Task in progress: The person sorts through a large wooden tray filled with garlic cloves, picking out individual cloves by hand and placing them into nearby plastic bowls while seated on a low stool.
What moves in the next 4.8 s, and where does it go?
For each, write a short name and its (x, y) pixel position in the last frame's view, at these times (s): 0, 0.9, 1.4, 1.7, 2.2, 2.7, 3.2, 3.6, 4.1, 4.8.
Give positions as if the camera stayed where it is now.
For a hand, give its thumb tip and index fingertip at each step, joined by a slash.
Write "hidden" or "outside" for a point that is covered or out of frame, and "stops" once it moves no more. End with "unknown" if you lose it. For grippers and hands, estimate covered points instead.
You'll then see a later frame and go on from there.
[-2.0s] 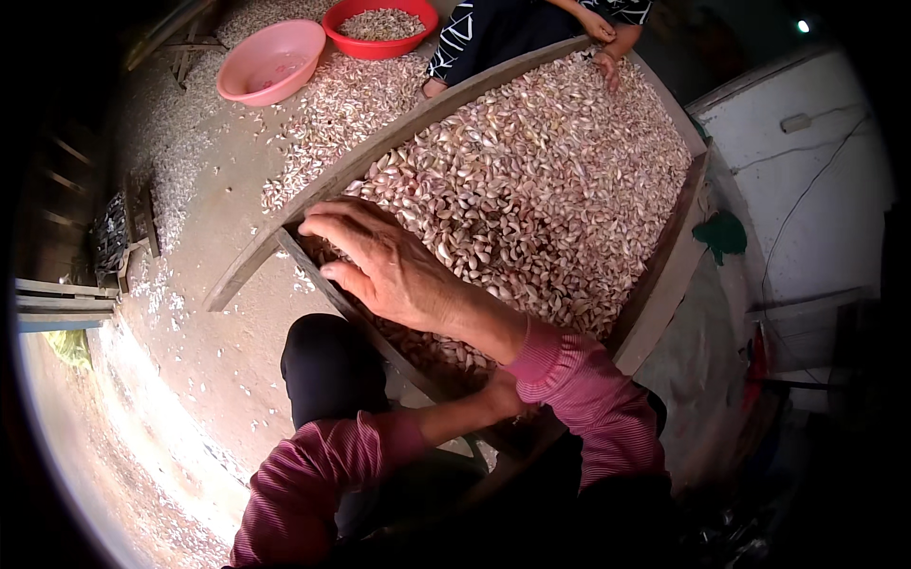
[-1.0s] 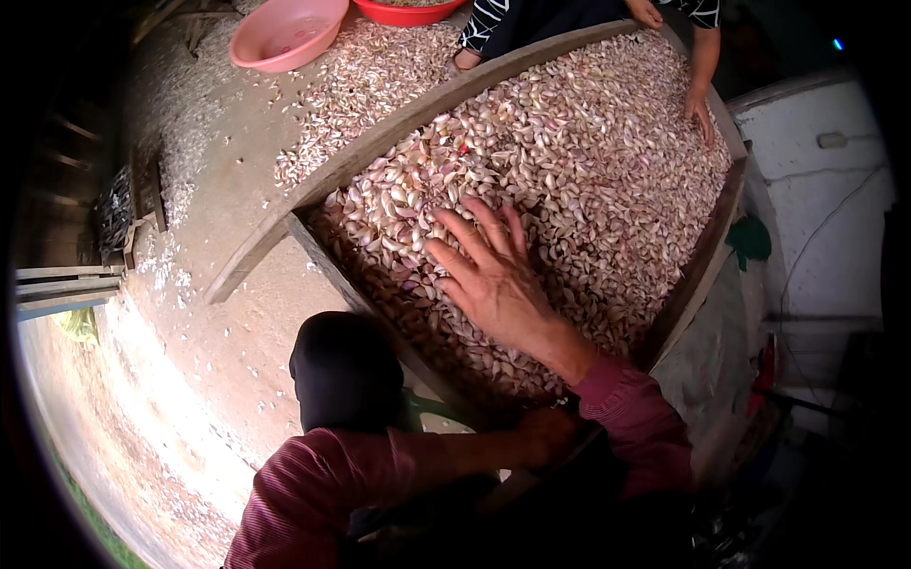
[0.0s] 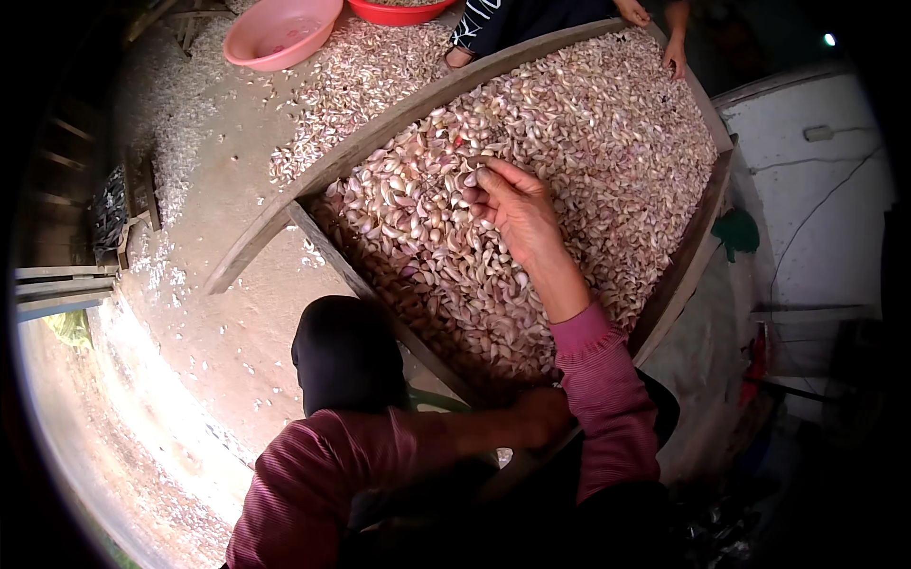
garlic clove: (471, 178) (537, 309) (542, 293) (517, 288) hidden hidden hidden hidden hidden hidden
left hand: (560, 423)/(558, 420) (540, 309)/(531, 309) (539, 292)/(535, 288) (506, 277)/(518, 287) (436, 105)/(409, 84) (543, 452)/(545, 441) (558, 458)/(555, 446) (559, 442)/(561, 429) (569, 430)/(573, 423) (577, 423)/(582, 412)
right hand: (480, 173)/(474, 161) (543, 318)/(544, 304) (558, 298)/(550, 287) (547, 286)/(543, 272) (563, 220)/(564, 209) (586, 216)/(581, 204) (480, 239)/(481, 208) (384, 259)/(367, 241) (519, 213)/(513, 186) (359, 211)/(348, 197)

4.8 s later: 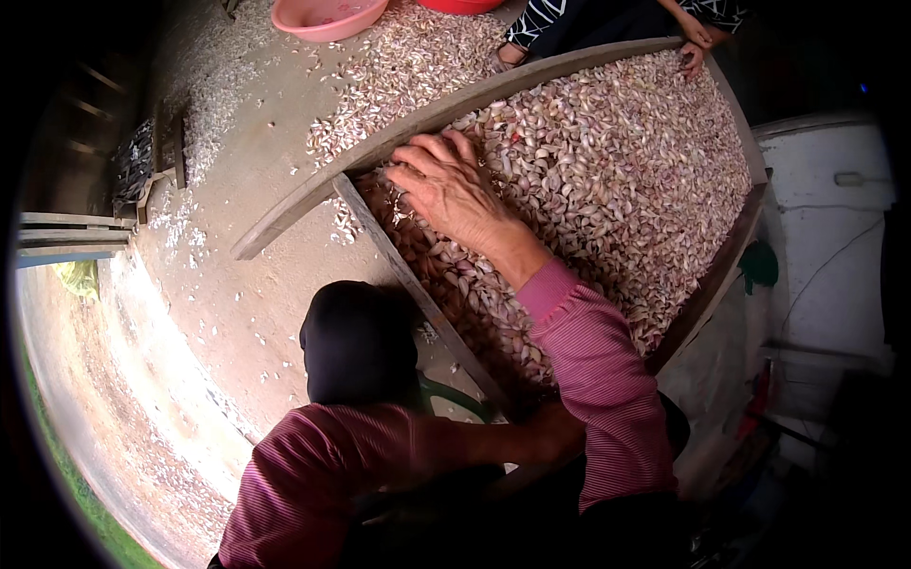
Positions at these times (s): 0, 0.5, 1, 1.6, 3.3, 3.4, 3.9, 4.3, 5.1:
left hand: (590, 433)/(597, 424) (582, 441)/(585, 435) (584, 439)/(586, 433) (570, 445)/(581, 436) (568, 443)/(578, 431) (568, 444)/(577, 432) (571, 440)/(576, 430) (570, 440)/(574, 430) (543, 503)/(538, 493)
right hand: (407, 191)/(398, 176) (501, 166)/(489, 149) (497, 156)/(487, 143) (441, 275)/(428, 257) (531, 283)/(525, 267) (536, 285)/(529, 276) (520, 261)/(512, 252) (546, 253)/(544, 237) (523, 358)/(529, 358)

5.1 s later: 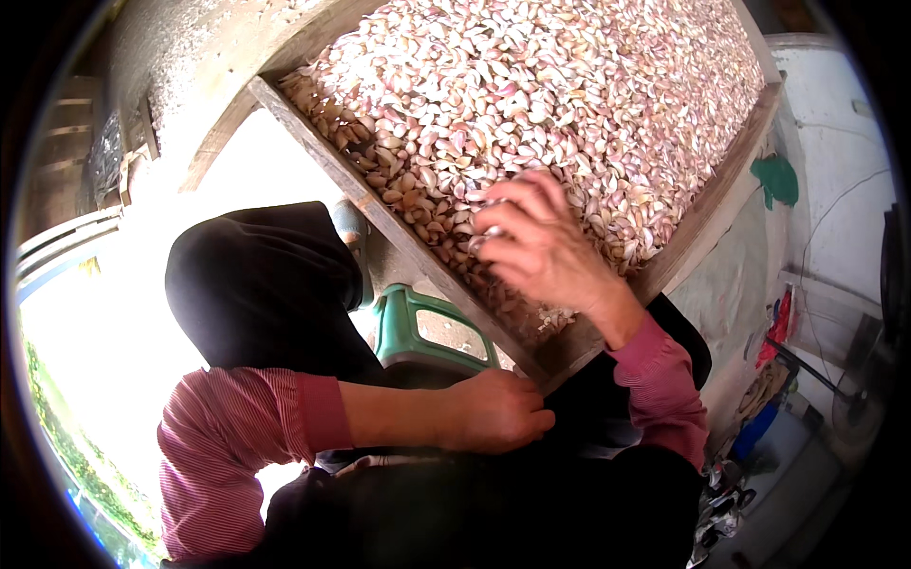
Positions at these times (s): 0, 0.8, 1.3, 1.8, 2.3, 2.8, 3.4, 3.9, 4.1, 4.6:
garlic clove: hidden hidden hidden (530, 203) (540, 222) (532, 222) hidden hidden hidden hidden
left hand: (534, 435)/(527, 423) (517, 414)/(512, 399) (559, 390)/(546, 377) (527, 221)/(532, 191) (530, 235)/(544, 219) (522, 255)/(522, 243) (539, 227)/(550, 201) (524, 391)/(537, 380) (520, 377)/(526, 366) (528, 375)/(533, 366)
right hand: (496, 253)/(502, 252) (515, 185)/(505, 177) (507, 202)/(504, 192) (546, 210)/(533, 190) (547, 234)/(536, 201) (538, 249)/(526, 205) (588, 190)/(570, 177) (435, 205)/(399, 184) (507, 123)/(480, 100) (459, 186)/(445, 161)

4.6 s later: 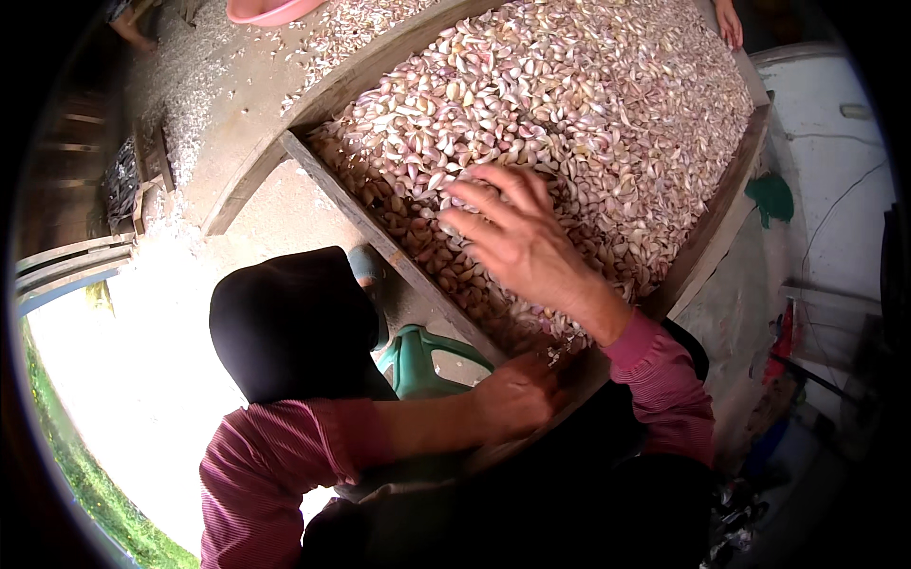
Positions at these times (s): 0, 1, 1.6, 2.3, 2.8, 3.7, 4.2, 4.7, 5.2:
left hand: (540, 407)/(544, 398) (529, 409)/(535, 399) (535, 410)/(540, 402) (538, 412)/(540, 403) (533, 404)/(538, 397) (586, 391)/(589, 370) (582, 390)/(583, 376) (595, 396)/(589, 375) (603, 384)/(606, 368)
right hand: (477, 239)/(465, 216) (561, 106)/(559, 88) (428, 233)/(404, 222) (415, 121)/(409, 103) (532, 251)/(522, 236) (573, 171)/(591, 127) (572, 86)/(563, 70) (557, 81)/(552, 71) (532, 42)/(539, 16)

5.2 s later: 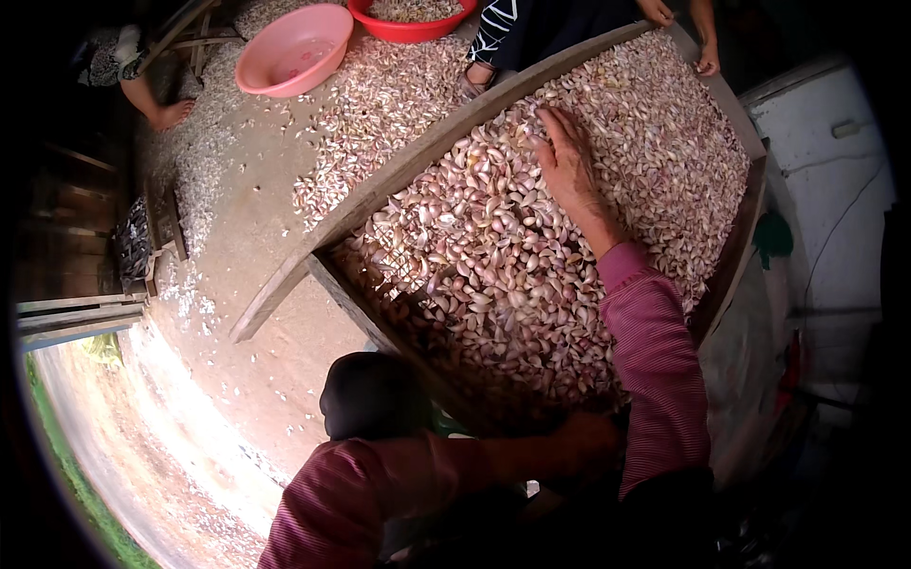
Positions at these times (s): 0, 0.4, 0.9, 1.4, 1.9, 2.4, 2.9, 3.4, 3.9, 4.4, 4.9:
garlic clove: hidden hidden hidden hidden hidden hidden hidden hidden hidden (474, 160) (520, 222)
left hand: (609, 461)/(612, 446) (605, 466)/(615, 442) (602, 462)/(607, 443) (585, 474)/(608, 453) (596, 467)/(597, 453) (601, 467)/(597, 453) (609, 474)/(598, 456) (616, 466)/(610, 452) (631, 461)/(637, 445) (624, 459)/(621, 446) (607, 474)/(610, 447)
right hand: (536, 141)/(542, 111) (477, 227)/(464, 203) (602, 125)/(597, 111) (526, 130)/(530, 101) (606, 198)/(596, 181) (616, 169)/(626, 144) (595, 172)/(603, 143) (491, 173)/(486, 153) (464, 169)/(462, 150) (483, 173)/(478, 162) (545, 251)/(529, 223)

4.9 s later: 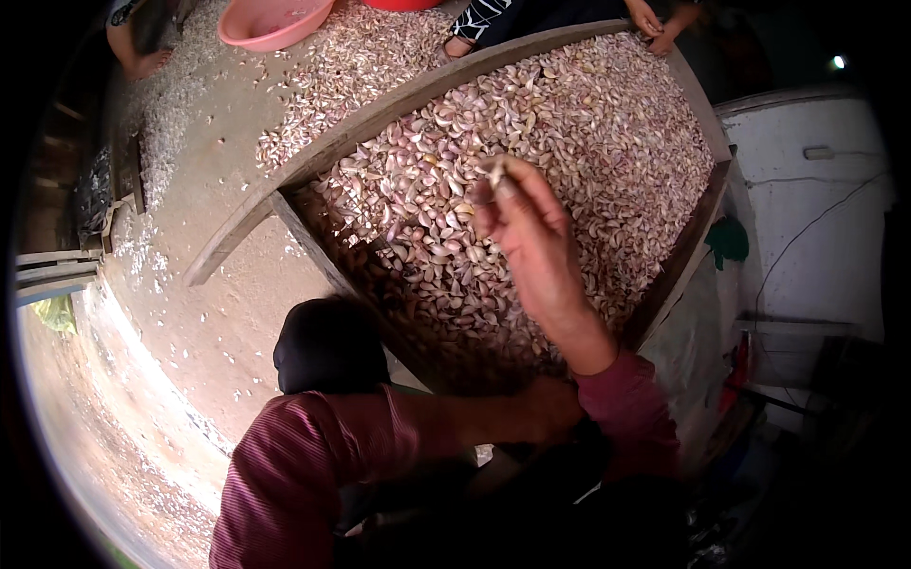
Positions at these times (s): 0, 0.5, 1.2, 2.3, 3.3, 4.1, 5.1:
left hand: (563, 444)/(564, 418) (549, 448)/(537, 433) (545, 442)/(536, 432) (490, 427)/(504, 417) (489, 313)/(488, 292) (523, 410)/(547, 386) (526, 395)/(529, 382)
right hand: (517, 200)/(504, 173) (496, 201)/(492, 178) (539, 249)/(534, 222) (581, 272)/(581, 256) (621, 265)/(628, 243) (558, 260)/(546, 257) (542, 260)/(543, 250)

